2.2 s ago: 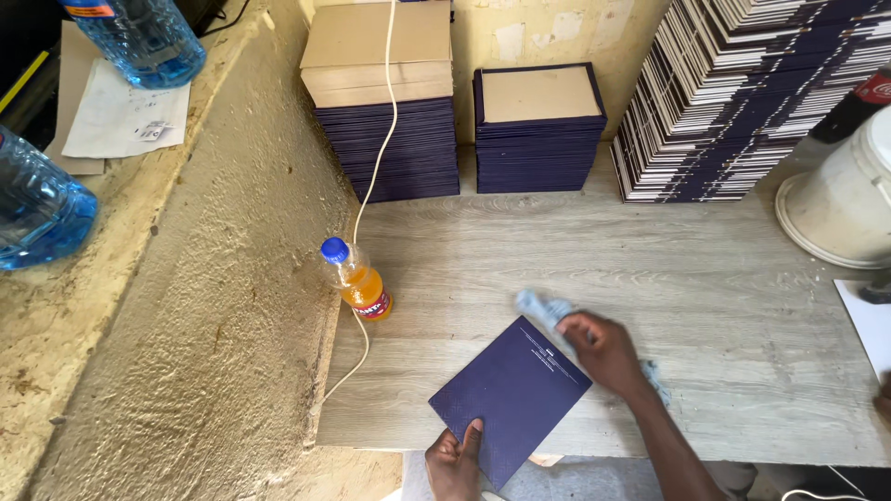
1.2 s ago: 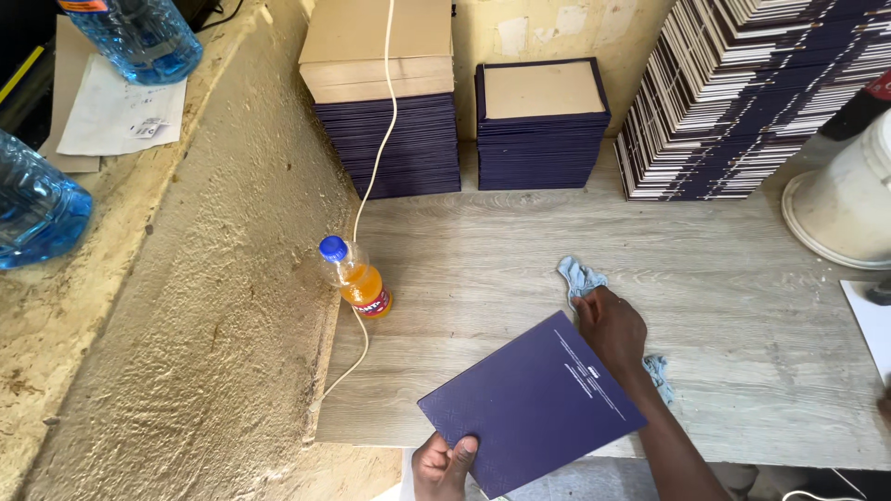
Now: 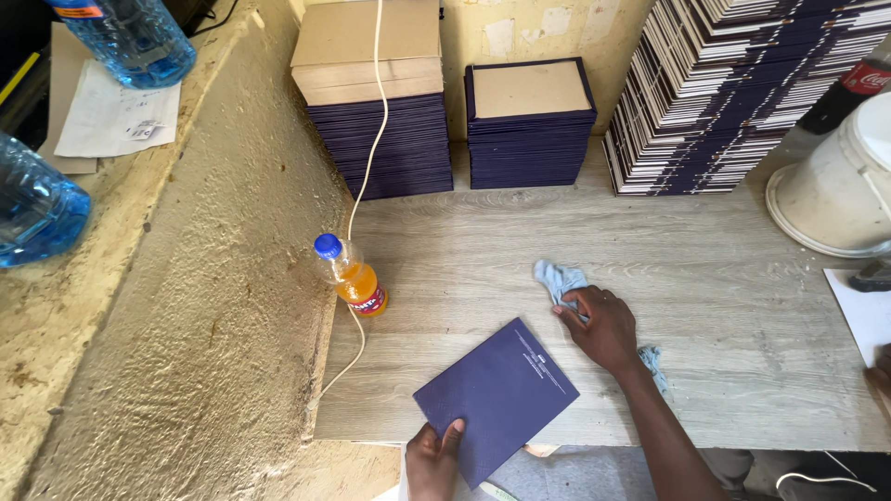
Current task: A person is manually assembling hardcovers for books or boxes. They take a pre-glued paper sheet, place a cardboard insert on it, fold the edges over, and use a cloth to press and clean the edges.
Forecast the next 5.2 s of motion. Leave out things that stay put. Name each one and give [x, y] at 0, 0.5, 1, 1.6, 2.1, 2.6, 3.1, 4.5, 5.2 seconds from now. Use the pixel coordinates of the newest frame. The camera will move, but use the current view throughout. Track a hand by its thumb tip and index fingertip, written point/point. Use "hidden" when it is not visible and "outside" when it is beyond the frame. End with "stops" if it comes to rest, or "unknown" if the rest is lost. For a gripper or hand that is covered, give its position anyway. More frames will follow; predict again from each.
navy hardcover with white print: [497, 399] [500, 398] [500, 395] [429, 425] [479, 386] [419, 411] [452, 367] [445, 411] [450, 405]
light blue cloth: [585, 303] [544, 369] [521, 304] [657, 267] [566, 434] [688, 230] [538, 320] [712, 246] [631, 313]
left hand: [463, 427]/[438, 461] [468, 413]/[455, 407] [467, 415]/[454, 410] [389, 471]/[376, 444] [427, 431]/[417, 400] [380, 462]/[364, 434] [402, 425]/[385, 400] [400, 459]/[386, 434] [403, 450]/[392, 425]
right hand: [559, 313]/[569, 313] [518, 388]/[523, 392] [517, 316]/[509, 320] [671, 303]/[653, 291] [539, 381]/[537, 366] [642, 256]/[669, 231] [522, 373]/[526, 357] [700, 280]/[694, 262] [663, 286]/[679, 256]

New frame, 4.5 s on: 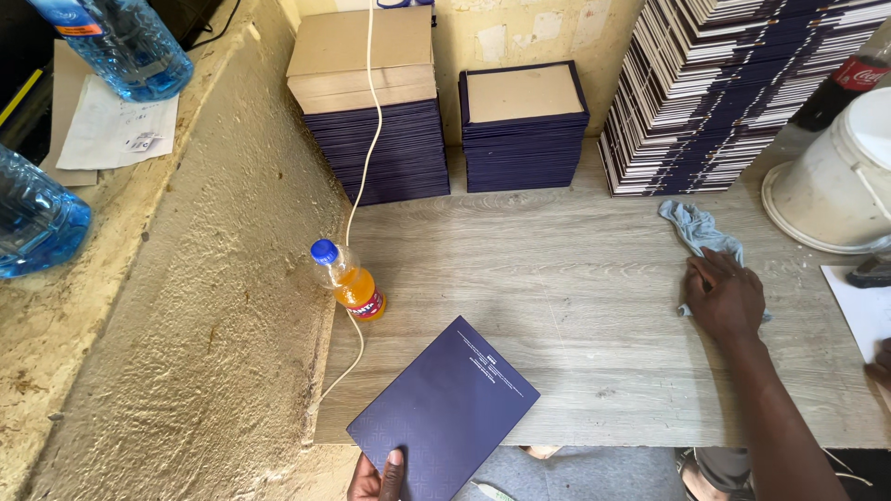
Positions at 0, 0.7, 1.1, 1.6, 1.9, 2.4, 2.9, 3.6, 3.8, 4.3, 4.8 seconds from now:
navy hardcover with white print: [444, 413] [448, 407] [449, 405] [454, 404] [455, 405] [454, 405] [465, 401] [461, 397] [452, 398] [439, 403] [434, 414]
light blue cloth: [707, 244] [628, 312] [628, 312] [628, 312] [628, 312] [628, 312] [628, 312] [622, 346] [571, 360] [575, 305] [504, 297]
left hand: [399, 461]/[386, 436] [402, 452]/[391, 428] [402, 453]/[392, 428] [407, 448]/[395, 424] [409, 449]/[396, 425] [406, 448]/[397, 424] [415, 445]/[407, 423] [413, 441]/[399, 418] [402, 449]/[393, 426] [390, 456]/[379, 434] [382, 470]/[372, 438]
right hand: [696, 278]/[690, 260] [659, 285]/[674, 254] [651, 274]/[685, 261] [648, 277]/[680, 269] [649, 275]/[678, 274] [659, 275]/[679, 251] [589, 258]/[589, 221] [589, 291]/[602, 261] [518, 331]/[523, 278] [547, 288]/[556, 251] [480, 301]/[475, 272]

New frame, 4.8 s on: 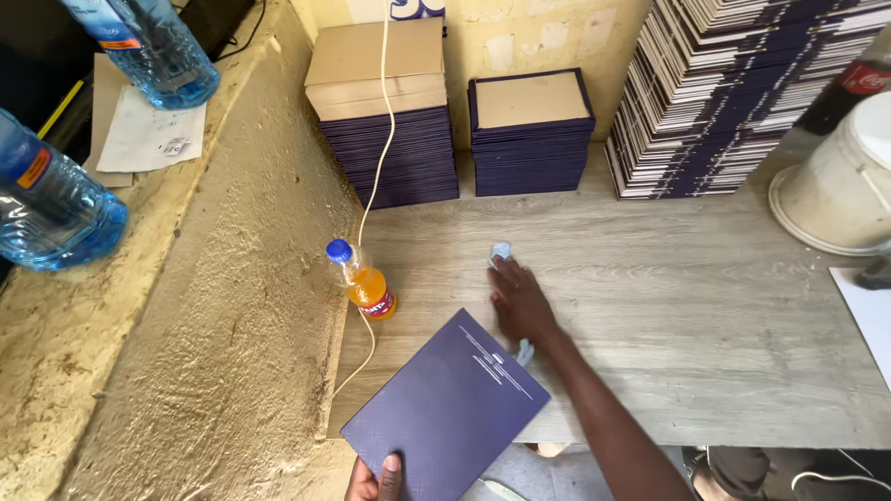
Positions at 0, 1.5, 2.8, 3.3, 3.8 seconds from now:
navy hardcover with white print: [445, 412] [529, 95] stops
light blue cloth: [512, 299] [491, 231] stops
cardboard panel with paper flaps: hidden [759, 328] [789, 421] [637, 451] [531, 398]
left hand: [394, 468]/[384, 437] [494, 406]/[494, 394] [654, 470]/[654, 454] [529, 321]/[573, 330] [487, 365]/[467, 364]
right hand: [489, 303]/[483, 275] [529, 133]/[497, 113] [842, 472]/[798, 482] [737, 472]/[729, 458] [578, 372]/[573, 371]

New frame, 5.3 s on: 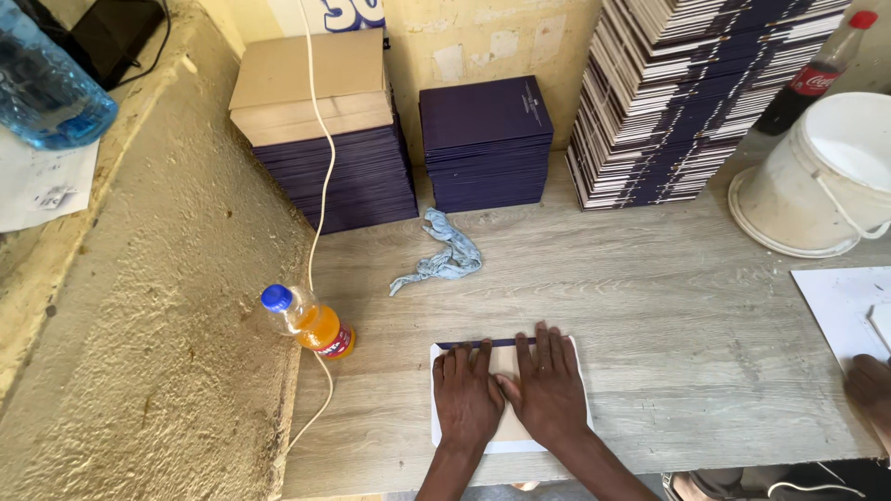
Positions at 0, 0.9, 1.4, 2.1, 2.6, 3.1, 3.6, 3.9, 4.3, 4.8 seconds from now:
light blue cloth: [452, 253] [547, 315] [530, 333] [524, 343] [532, 268] [532, 268] [532, 268] [532, 268] [532, 268] [519, 267]
cardboard panel with paper flaps: [508, 394] [513, 397] [513, 398] [465, 414] [436, 423] [533, 446] [507, 406] [504, 407] [504, 405] [512, 409]
right hand: [500, 383]/[523, 342] [569, 348]/[568, 355] [541, 358]/[543, 357] [530, 363]/[532, 366] [537, 372]/[531, 334] [579, 420]/[578, 416] [519, 389]/[537, 365] [484, 389]/[498, 365] [499, 411]/[498, 381] [516, 324]/[507, 312]

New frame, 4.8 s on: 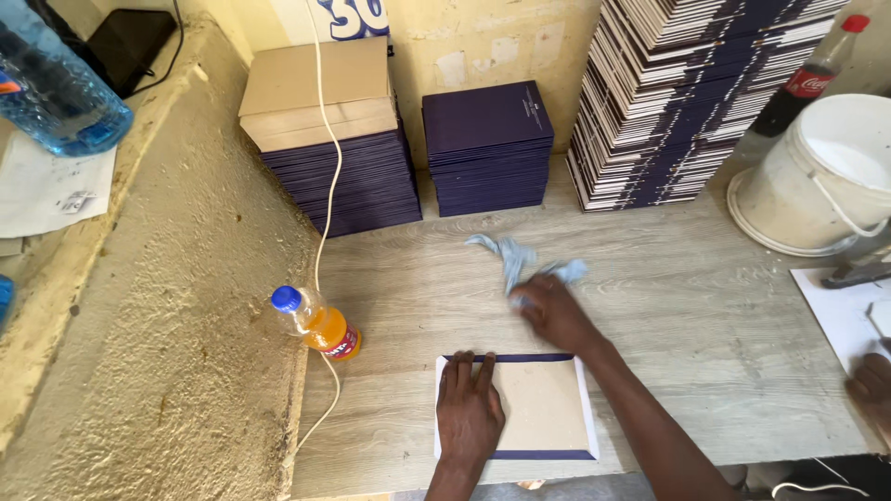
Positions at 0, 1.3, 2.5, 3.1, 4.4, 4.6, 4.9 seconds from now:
light blue cloth: [521, 267] [439, 291] [439, 291] [439, 291] [439, 291] [439, 291] [453, 331]
cardboard panel with paper flaps: [517, 406] [510, 410] [503, 455] [516, 444] [504, 424] stops
left hand: [487, 393]/[491, 361] [507, 488]/[526, 487] [448, 405]/[459, 408] [455, 405]/[453, 388] [481, 392]/[479, 349] [480, 393]/[480, 359] [481, 395]/[481, 363]
right hand: [518, 323]/[510, 312] [507, 362]/[504, 351] [545, 388]/[538, 395] [558, 377]/[564, 395] [504, 405]/[520, 372] [529, 342]/[507, 328] [510, 359]/[529, 369]

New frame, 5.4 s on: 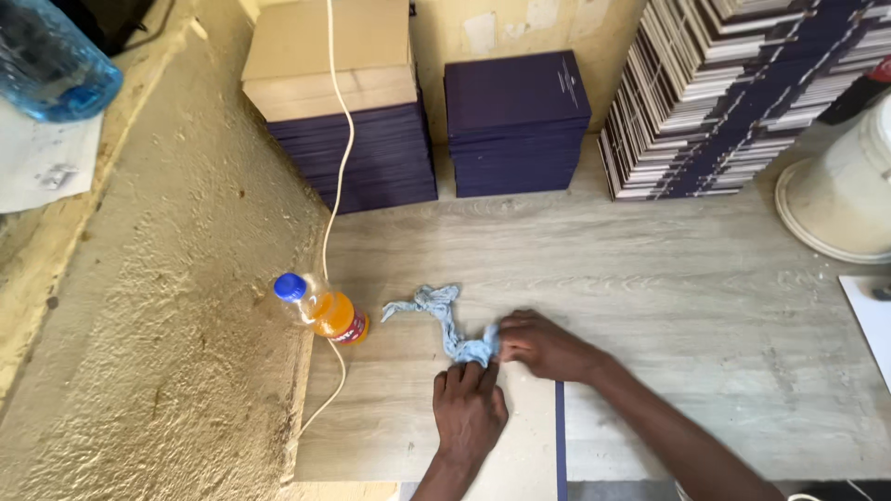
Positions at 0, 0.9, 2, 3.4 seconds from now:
light blue cloth: [450, 326] [487, 290] stops
cardboard panel with paper flaps: [518, 427] [553, 448] [534, 453] [539, 450]
right hand: [496, 362]/[502, 370] [551, 440]/[541, 375] [578, 400]/[578, 380] [598, 389]/[591, 384]

